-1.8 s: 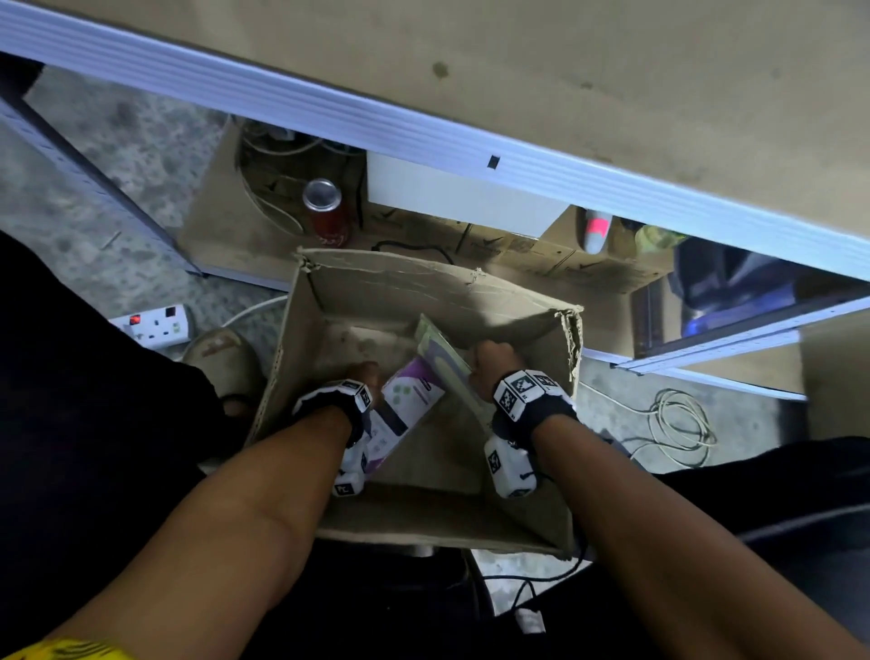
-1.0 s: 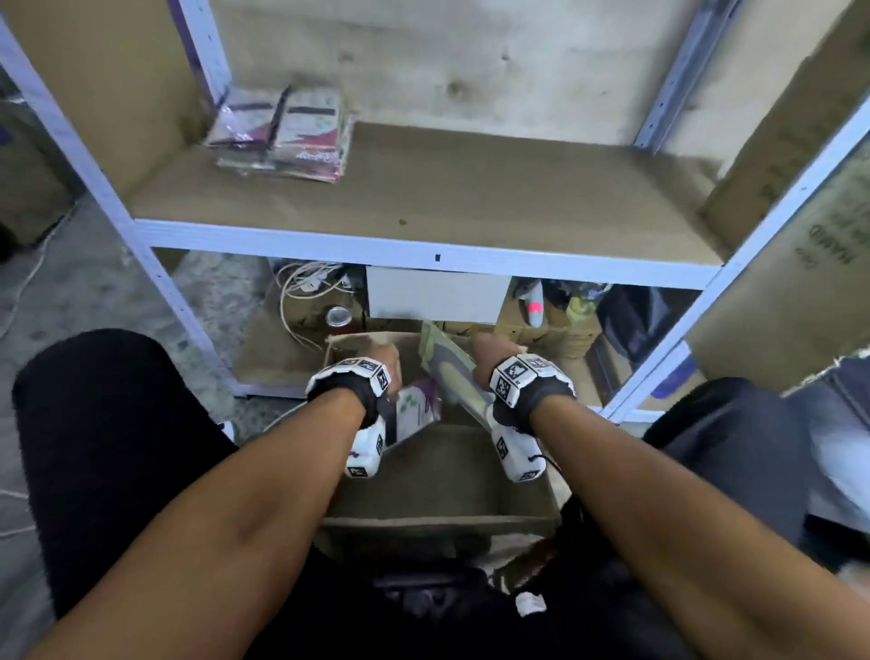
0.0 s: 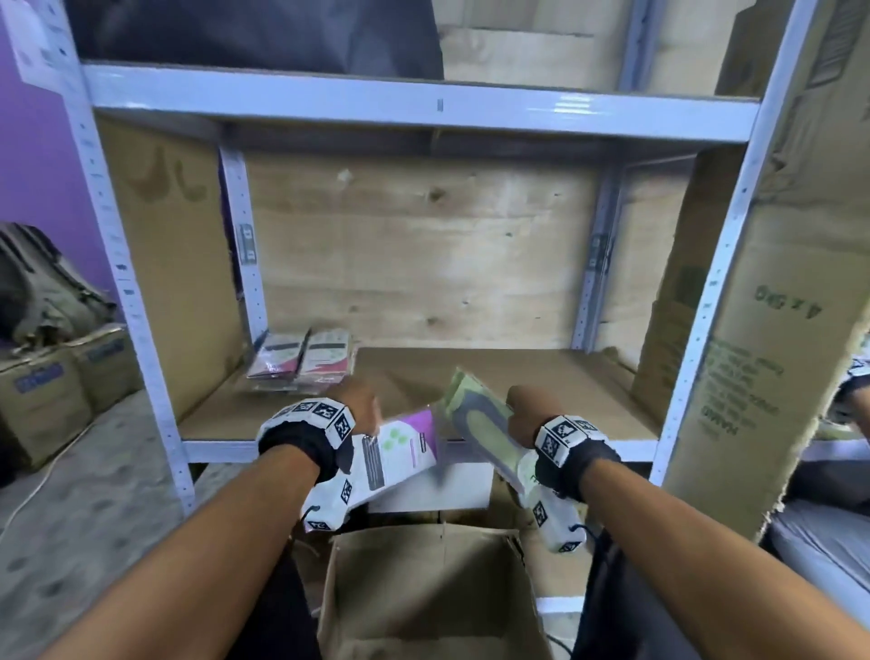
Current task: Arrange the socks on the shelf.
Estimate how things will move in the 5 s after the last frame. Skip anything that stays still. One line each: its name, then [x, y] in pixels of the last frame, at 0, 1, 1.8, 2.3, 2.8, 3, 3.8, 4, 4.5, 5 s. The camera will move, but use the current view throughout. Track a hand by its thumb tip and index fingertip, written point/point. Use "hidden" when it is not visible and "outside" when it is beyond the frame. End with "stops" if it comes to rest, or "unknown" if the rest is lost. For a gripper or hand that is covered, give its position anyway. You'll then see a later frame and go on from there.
purple and white sock packet: [394, 455] [309, 347] [281, 355] [298, 345] [285, 345] stops
green packet of gray socks: [485, 426] [397, 360] [330, 356] [359, 361] [425, 416] [443, 414] [451, 365] [456, 381] [458, 388] [510, 378]
left hand: [372, 428]/[374, 424] [290, 332]/[291, 333] [272, 339]/[267, 345] [308, 315]/[295, 314] [406, 358]/[401, 367] [417, 375]/[415, 381] [434, 376]/[429, 367] [443, 389]/[434, 384] [446, 385]/[440, 390] [501, 378]/[493, 383]
right hand: [514, 415]/[514, 411] [407, 346]/[408, 346] [323, 345]/[351, 345] [358, 352]/[377, 343] [439, 398]/[438, 388] [462, 399]/[460, 387] [460, 377]/[461, 377] [469, 387]/[470, 387] [482, 384]/[482, 382] [531, 375]/[528, 375]

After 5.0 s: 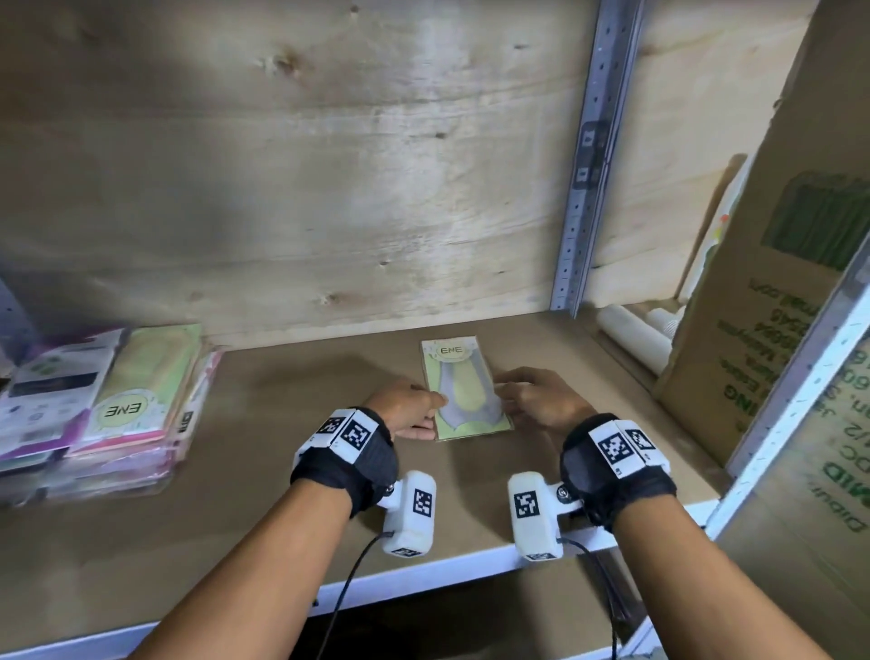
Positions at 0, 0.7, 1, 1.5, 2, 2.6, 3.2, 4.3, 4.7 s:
green packet of gray socks: [464, 386] [524, 357] [527, 357] [525, 354] [525, 354] [525, 354] [525, 354] [525, 354] hidden
green packet of beige socks: [141, 384] [141, 384] [141, 384] [141, 384] [141, 384] [187, 395] [370, 446] [463, 373] [519, 352]
left hand: [447, 400]/[436, 403] [518, 370]/[506, 371] [495, 365]/[494, 366] [270, 381]/[277, 392] [48, 398]/[55, 406] [95, 402]/[104, 411] [303, 396]/[303, 411] [433, 395]/[427, 384] [512, 376]/[489, 366]
right hand: [496, 388]/[492, 384] [555, 364]/[550, 354] [568, 361]/[564, 349] [411, 396]/[409, 387] [156, 381]/[186, 392] [214, 432]/[220, 424] [436, 412]/[426, 412] [486, 392]/[492, 376] [552, 351]/[558, 344]

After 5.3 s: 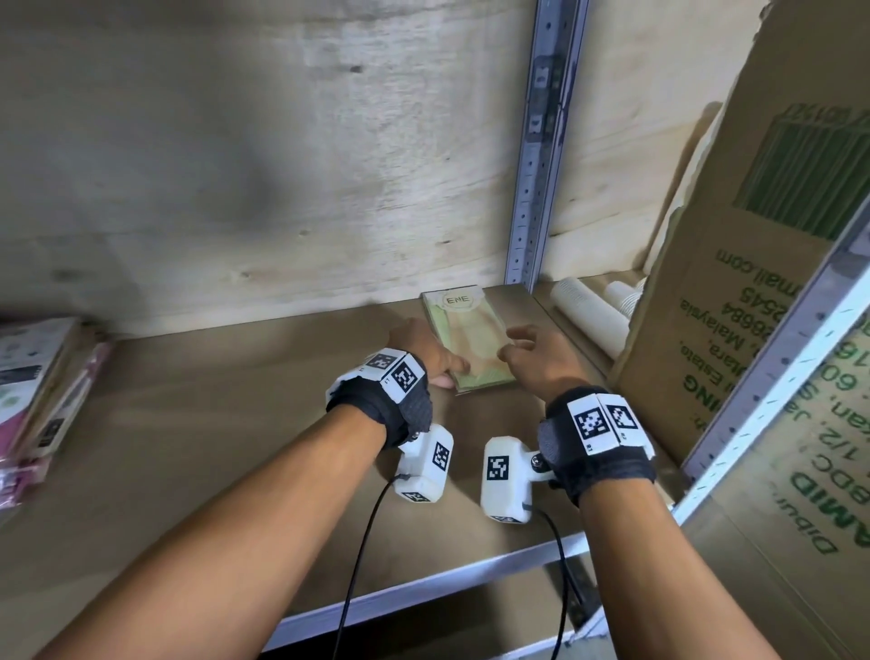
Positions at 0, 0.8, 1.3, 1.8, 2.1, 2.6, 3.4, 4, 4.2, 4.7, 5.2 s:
pink ENE stocking packet: [24, 381] [24, 381] [24, 381] [30, 402] [131, 399] [267, 359] [310, 442] [297, 501] [294, 491] [287, 476] [288, 475]
left hand: [475, 372]/[448, 355] [80, 407]/[95, 420] outside outside outside/[27, 400] [169, 396]/[165, 402] [192, 362]/[201, 363] [178, 391]/[180, 424] [160, 379]/[146, 435] [160, 396]/[189, 411] [111, 364]/[175, 402]
right hand: [500, 351]/[505, 332] [280, 417]/[271, 415] outside/[23, 416] [16, 455]/[37, 443] [91, 416]/[110, 388] [314, 281]/[295, 350] [319, 459]/[306, 450] [312, 502]/[307, 477] [324, 488]/[323, 475] [330, 467]/[328, 462] [343, 458]/[336, 454]

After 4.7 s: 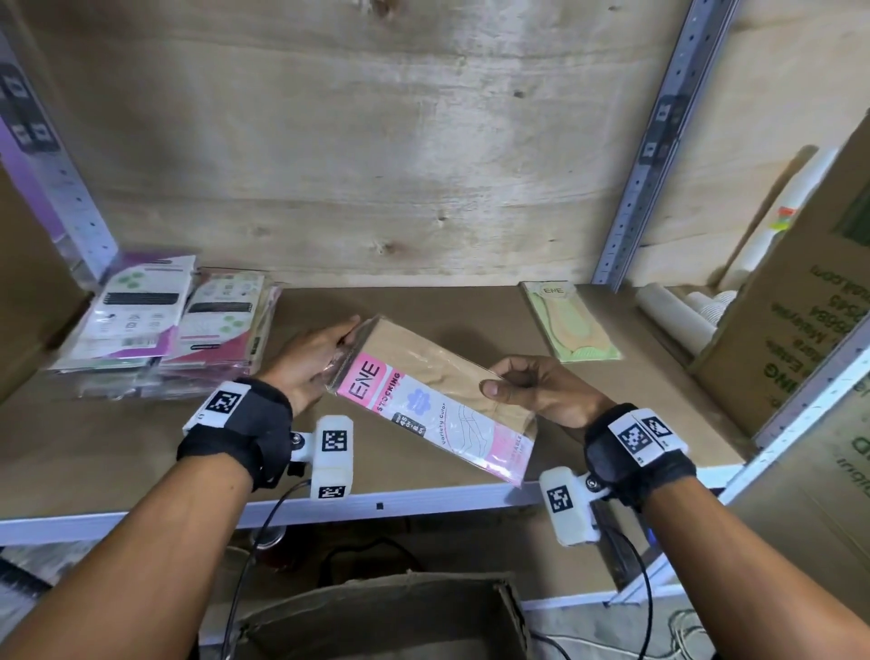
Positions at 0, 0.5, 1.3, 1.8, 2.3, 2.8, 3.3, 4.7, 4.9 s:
pink ENE stocking packet: [435, 400] [442, 397] [465, 366] [472, 365] [495, 330] [506, 323] [492, 319] stops
pink ENE stocking packet: [217, 318] [217, 318] [217, 318] [217, 318] [217, 318] [217, 318] [217, 318] [351, 317] [401, 292]
left hand: [359, 325]/[369, 340] [345, 295]/[367, 331] [457, 408]/[439, 389] [461, 395]/[453, 389] [479, 364]/[474, 357] [477, 353]/[466, 341] [318, 310]/[325, 329] [298, 347]/[296, 329] [349, 319]/[350, 319]
right hand: [486, 391]/[483, 387] [493, 387]/[489, 383] [485, 390]/[494, 385] [496, 383]/[504, 378] [513, 356]/[515, 350] [520, 349]/[523, 343] [450, 355]/[445, 354] [377, 290]/[373, 297] [475, 234]/[453, 273]

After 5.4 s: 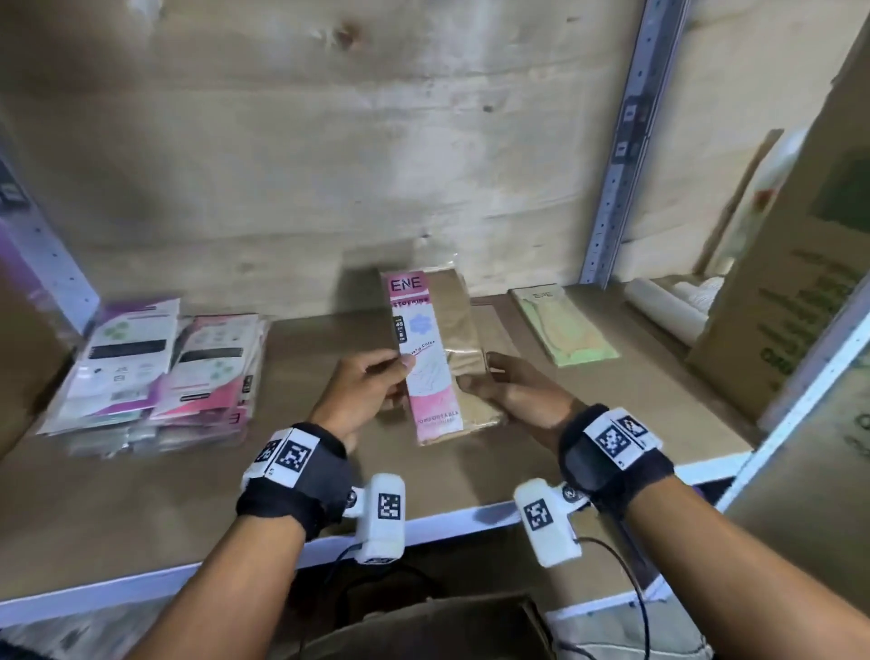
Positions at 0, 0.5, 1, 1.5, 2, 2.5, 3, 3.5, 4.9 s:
pink ENE stocking packet: [438, 351] [433, 408] [449, 405] [445, 399] [449, 351] [482, 325] [486, 344] stops
pink ENE stocking packet: [208, 365] [208, 365] [208, 365] [208, 365] [208, 365] [208, 365] [208, 365] [208, 365] [260, 370]
left hand: [410, 361]/[419, 358] [365, 324]/[355, 319] [354, 316]/[358, 362] [332, 318]/[359, 351] [452, 389]/[446, 390] [468, 369]/[463, 352] [472, 380]/[456, 365] [418, 340]/[411, 339] [170, 413]/[193, 374]
right hand: [460, 384]/[452, 375] [489, 418]/[477, 407] [513, 411]/[503, 398] [514, 398]/[501, 396] [488, 374]/[478, 371] [511, 350]/[522, 338] [517, 375]/[522, 361] [513, 340]/[515, 330] [279, 375]/[284, 352]

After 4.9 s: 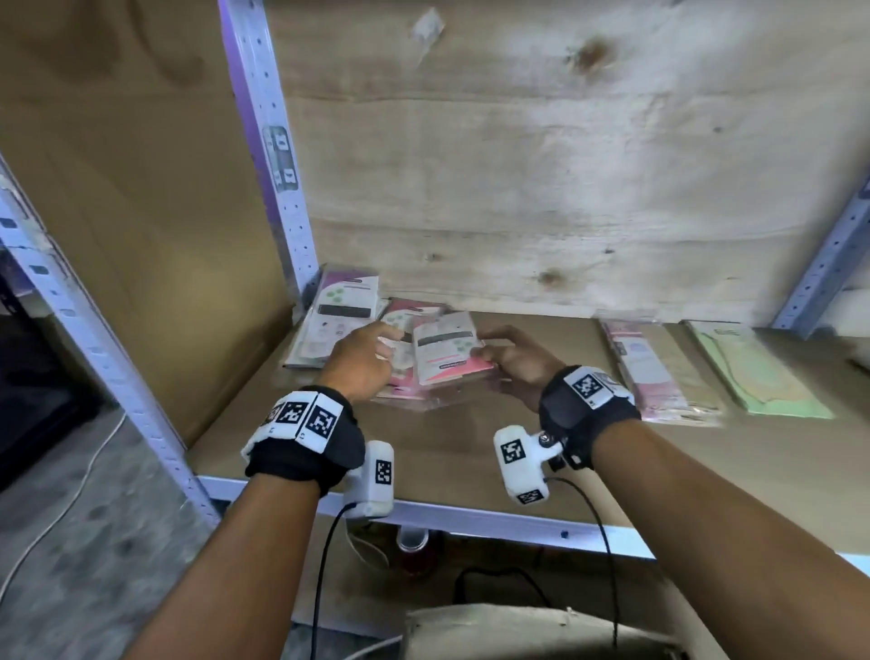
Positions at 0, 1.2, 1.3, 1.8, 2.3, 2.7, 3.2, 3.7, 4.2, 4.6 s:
pink ENE stocking packet: [449, 348] [627, 351] [632, 362] [627, 427] [621, 464] [621, 460] [617, 447] [618, 417] [638, 397] [634, 368]
left hand: [383, 368]/[403, 340] [606, 349]/[604, 351] [608, 351]/[610, 359] [580, 326]/[565, 324] [565, 341]/[556, 370] [563, 329]/[545, 381] [573, 330]/[576, 362] [547, 323]/[550, 364] [631, 440]/[626, 447] [615, 388]/[610, 388]
right hand: [474, 356]/[476, 336] [654, 384]/[650, 387] [650, 401]/[634, 382] [673, 447]/[658, 441] [667, 453]/[640, 449] [672, 456]/[650, 450] [675, 451]/[650, 447] [678, 431]/[652, 419] [677, 440]/[651, 413] [674, 404]/[682, 384]

